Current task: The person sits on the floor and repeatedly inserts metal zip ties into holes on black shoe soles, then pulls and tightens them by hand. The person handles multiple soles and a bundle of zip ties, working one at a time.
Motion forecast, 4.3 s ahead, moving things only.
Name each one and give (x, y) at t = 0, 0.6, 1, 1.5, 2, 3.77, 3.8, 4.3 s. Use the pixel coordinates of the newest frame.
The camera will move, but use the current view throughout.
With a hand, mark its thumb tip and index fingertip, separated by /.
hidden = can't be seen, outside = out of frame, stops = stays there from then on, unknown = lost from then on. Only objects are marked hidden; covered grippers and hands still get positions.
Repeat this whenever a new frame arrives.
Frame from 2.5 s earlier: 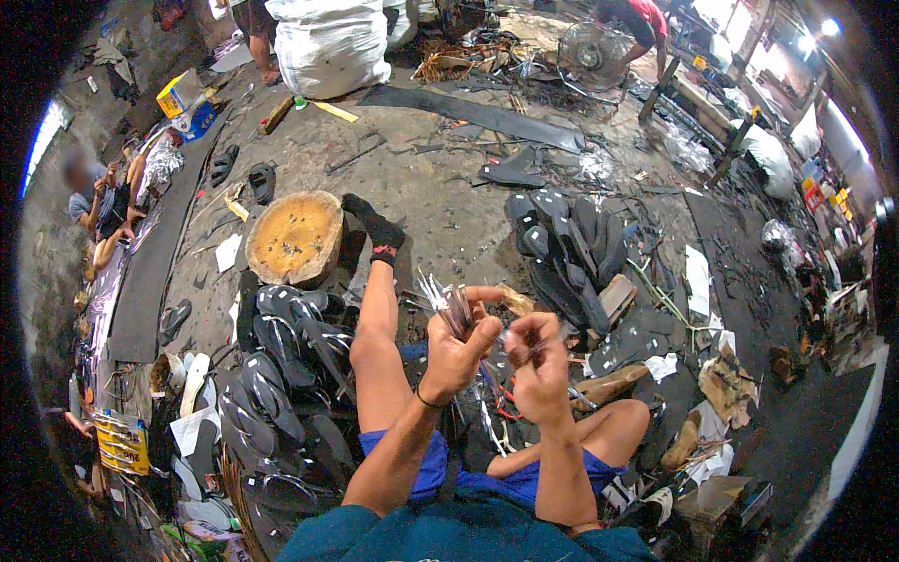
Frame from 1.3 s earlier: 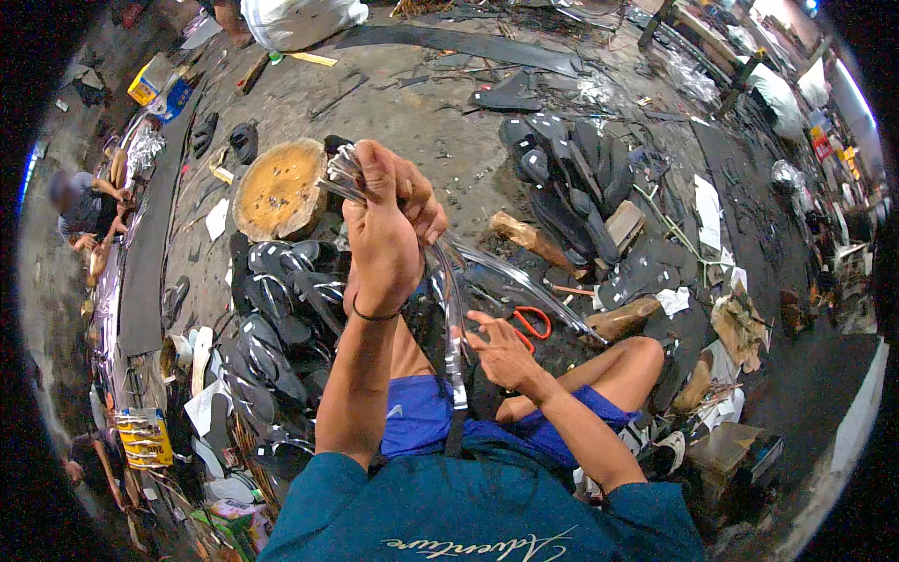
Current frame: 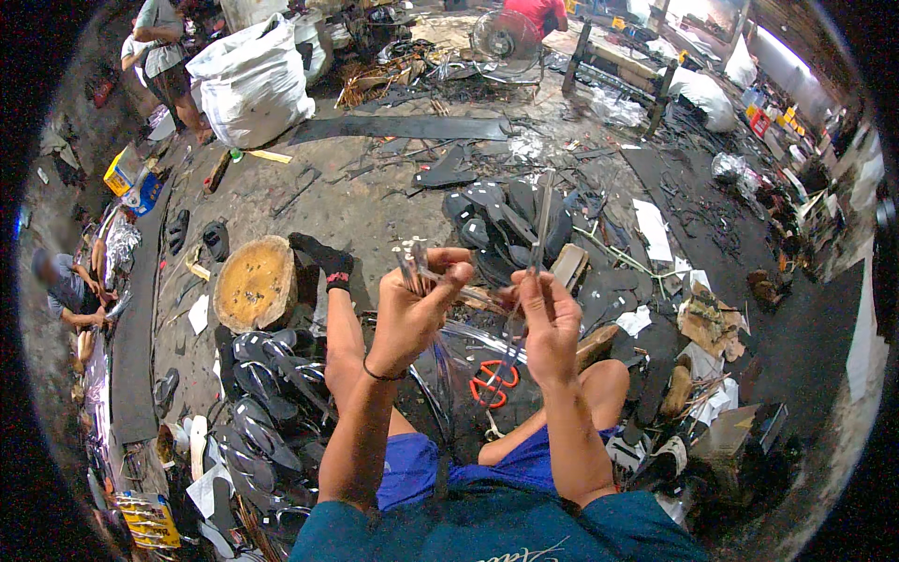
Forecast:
bundle of shiny silver strips: (437, 341) (431, 345) (426, 346) (417, 348) (429, 347) (335, 347) (333, 346) (375, 341)
left hand: (454, 270)/(458, 269) (448, 291)/(447, 293) (439, 292)/(451, 303) (419, 289)/(429, 311) (449, 298)/(449, 298) (236, 275)/(264, 275) (231, 276)/(257, 276) (383, 287)/(394, 280)
right hand: (533, 278)/(517, 276) (456, 339)/(456, 329) (448, 339)/(447, 333) (446, 360)/(449, 348) (463, 348)/(459, 337) (623, 284)/(618, 276) (629, 285)/(625, 278) (518, 315)/(524, 292)

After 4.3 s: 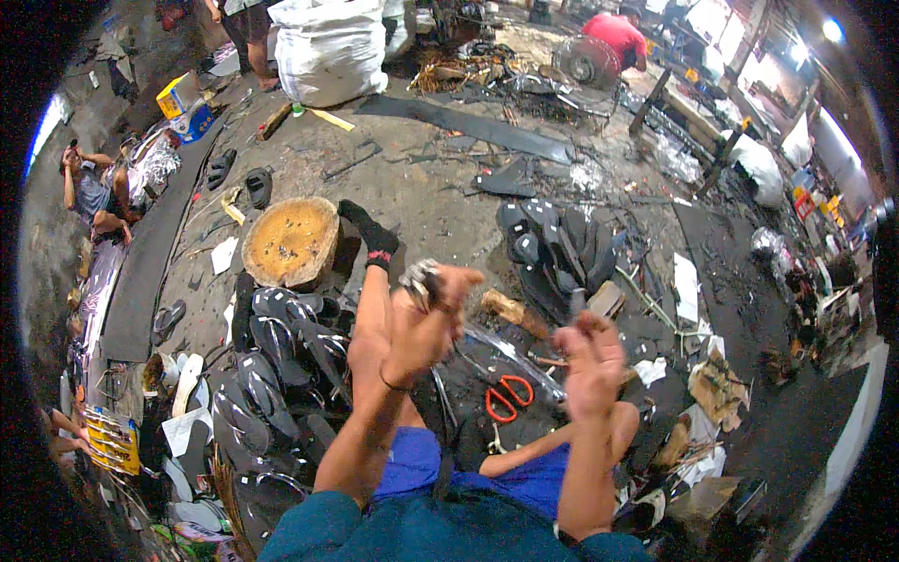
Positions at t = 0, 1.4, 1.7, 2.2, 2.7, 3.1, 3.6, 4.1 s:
bundle of shiny silver strips: (437, 333) (399, 363) (390, 391) (442, 372) (455, 334) (467, 362) (445, 324) (446, 343)
small bunch of long silver strips: (493, 341) (493, 341) (496, 344) (525, 319) (580, 298) (580, 298) (498, 351) (489, 334)
left hand: (463, 282)/(470, 277) (304, 274)/(325, 313) (259, 309)/(284, 349) (445, 310)/(448, 331) (469, 292)/(471, 305) (500, 306)/(494, 310) (457, 244)/(467, 242) (464, 268)/(470, 261)
right hand: (569, 339)/(580, 319) (440, 400)/(444, 386) (503, 361)/(510, 347) (520, 316)/(521, 317) (584, 292)/(570, 298) (579, 298)/(567, 296) (511, 352)/(498, 346) (493, 342)/(485, 332)

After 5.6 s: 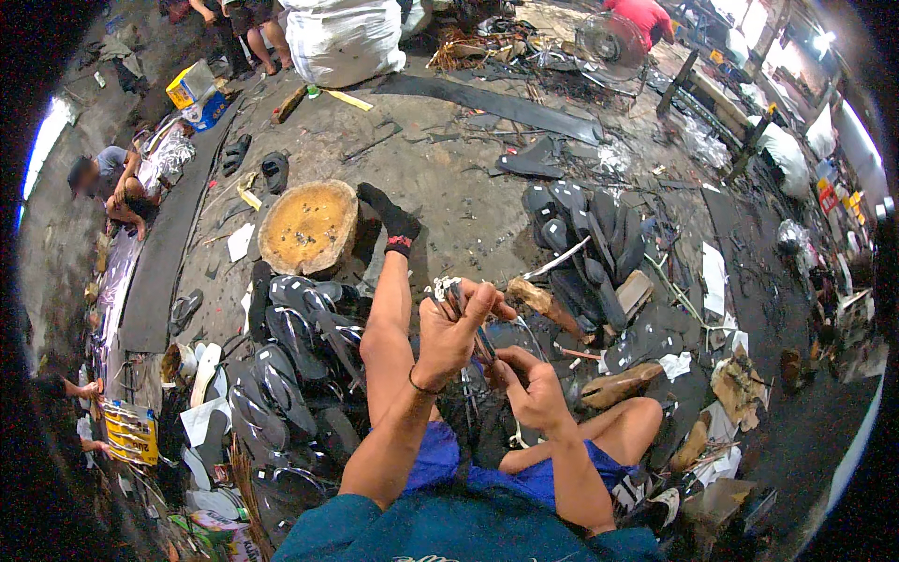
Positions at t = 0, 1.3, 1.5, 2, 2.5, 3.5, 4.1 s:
bundle of shiny silver strips: (461, 354) (455, 351) (450, 351) (456, 347) (428, 397) (442, 355) (372, 363)
long silver strip: (541, 270) (541, 270) (541, 270) (541, 270) (504, 278) (494, 356) (685, 382)
left hand: (488, 284)/(493, 301) (480, 290)/(465, 271) (469, 281)/(448, 266) (473, 285)/(476, 294) (369, 377)/(398, 375) (453, 289)/(454, 273) (305, 282)/(316, 258)
right hand: (495, 366)/(486, 360) (544, 295)/(538, 291) (541, 324)/(535, 319) (486, 365)/(480, 355) (496, 308)/(495, 299) (502, 371)/(493, 358) (706, 349)/(703, 338)

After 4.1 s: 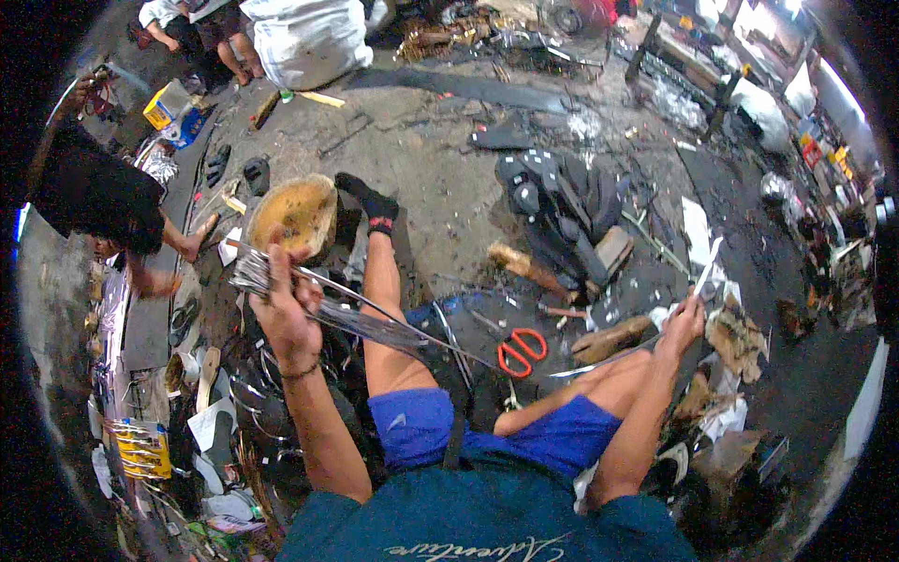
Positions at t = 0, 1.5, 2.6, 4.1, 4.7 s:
bundle of shiny silver strips: (351, 320) (448, 345) (520, 379) (425, 426) (445, 400)
left hand: (284, 248)/(294, 229) (480, 302)/(471, 313) (552, 365)/(550, 342) (357, 354)/(364, 377) (411, 326)/(418, 342)
right hand: (691, 293)/(686, 283) (493, 357)/(490, 323) (506, 421)/(529, 314) (456, 371)/(465, 359) (435, 373)/(434, 369)

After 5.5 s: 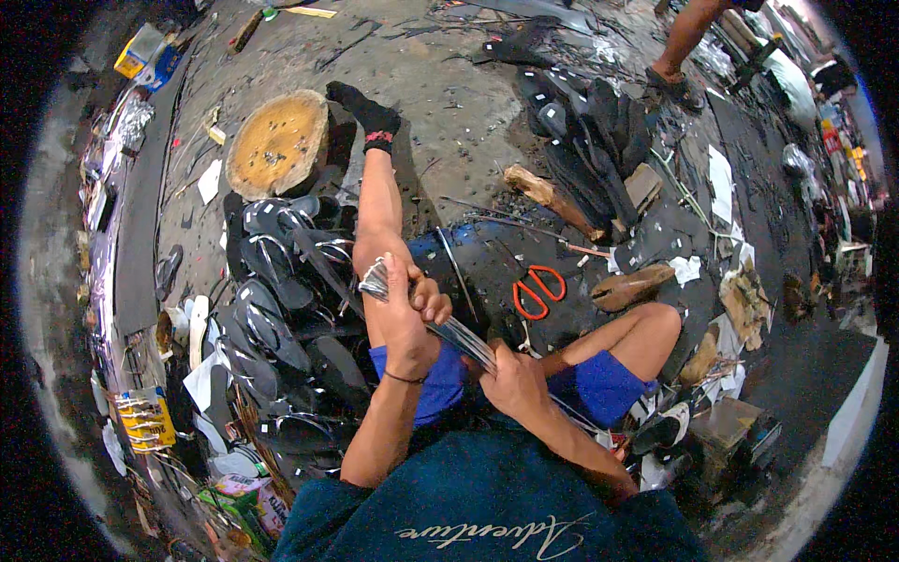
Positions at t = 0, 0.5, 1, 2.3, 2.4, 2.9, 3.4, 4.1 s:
bundle of shiny silver strips: (466, 341) (516, 281) (464, 277) (466, 287) (469, 287) (472, 302) (475, 304) (479, 318)
orange-handled scissors: (535, 288) (535, 288) (524, 292) (513, 325) (514, 325) (516, 329) (514, 331) (518, 339)
left hand: (388, 257)/(408, 260) (481, 329)/(484, 292) (467, 290)/(462, 303) (462, 292)/(469, 299) (465, 294)/(471, 302) (470, 306)/(474, 300) (468, 310)/(464, 318) (474, 314)/(472, 323)
right hand: (471, 366)/(496, 344) (473, 303)/(476, 295) (527, 305)/(537, 282) (493, 311)/(510, 336) (491, 313)/(509, 339) (490, 316)/(506, 341) (490, 321)/(512, 345) (493, 325)/(519, 350)

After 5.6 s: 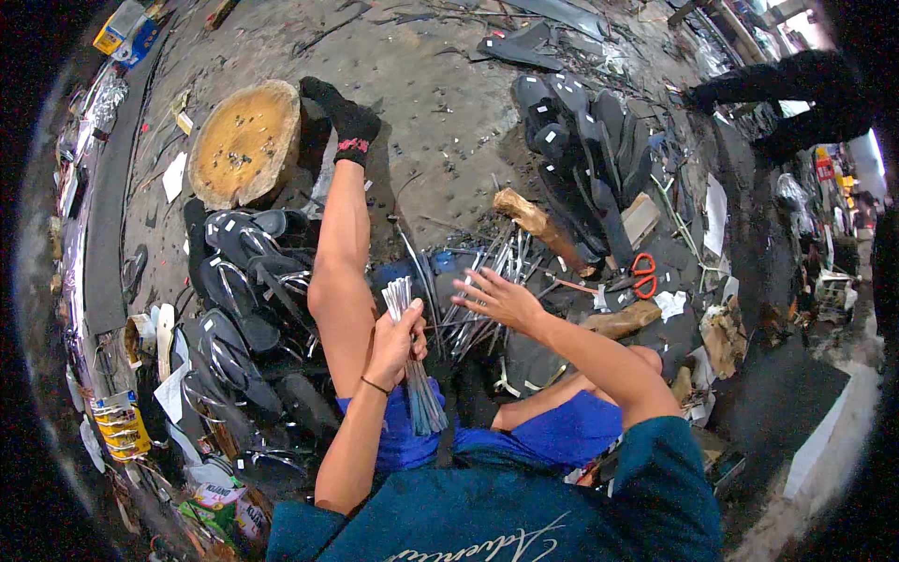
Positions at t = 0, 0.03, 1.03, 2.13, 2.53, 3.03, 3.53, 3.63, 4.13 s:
bundle of shiny silver strips: (413, 358) (412, 360) (429, 338) (454, 298) (468, 292) stops
bunch of silver strip offcuts: (492, 278) (492, 278) (494, 260) (540, 283) stops
black shoe sole: hidden hidden hidden (573, 204) (570, 236) (382, 402) stops
short silver strip: hidden hidden hidden hidden hidden (483, 296) (478, 316) (471, 324) (455, 375)
left hand: (418, 302)/(415, 319) (418, 302)/(415, 319) (433, 300)/(402, 294) (453, 273)/(428, 269) (490, 281)/(458, 258) (371, 382)/(322, 358) (462, 333)/(450, 307) (462, 314)/(445, 287) (437, 361)/(440, 341)
right hand: (494, 306)/(463, 295) (484, 303)/(455, 293) (492, 270)/(492, 258) (572, 216)/(598, 194) (564, 260)/(580, 229) (482, 295)/(491, 289) (491, 311)/(494, 310) (488, 335)/(488, 329) (488, 404)/(493, 393)

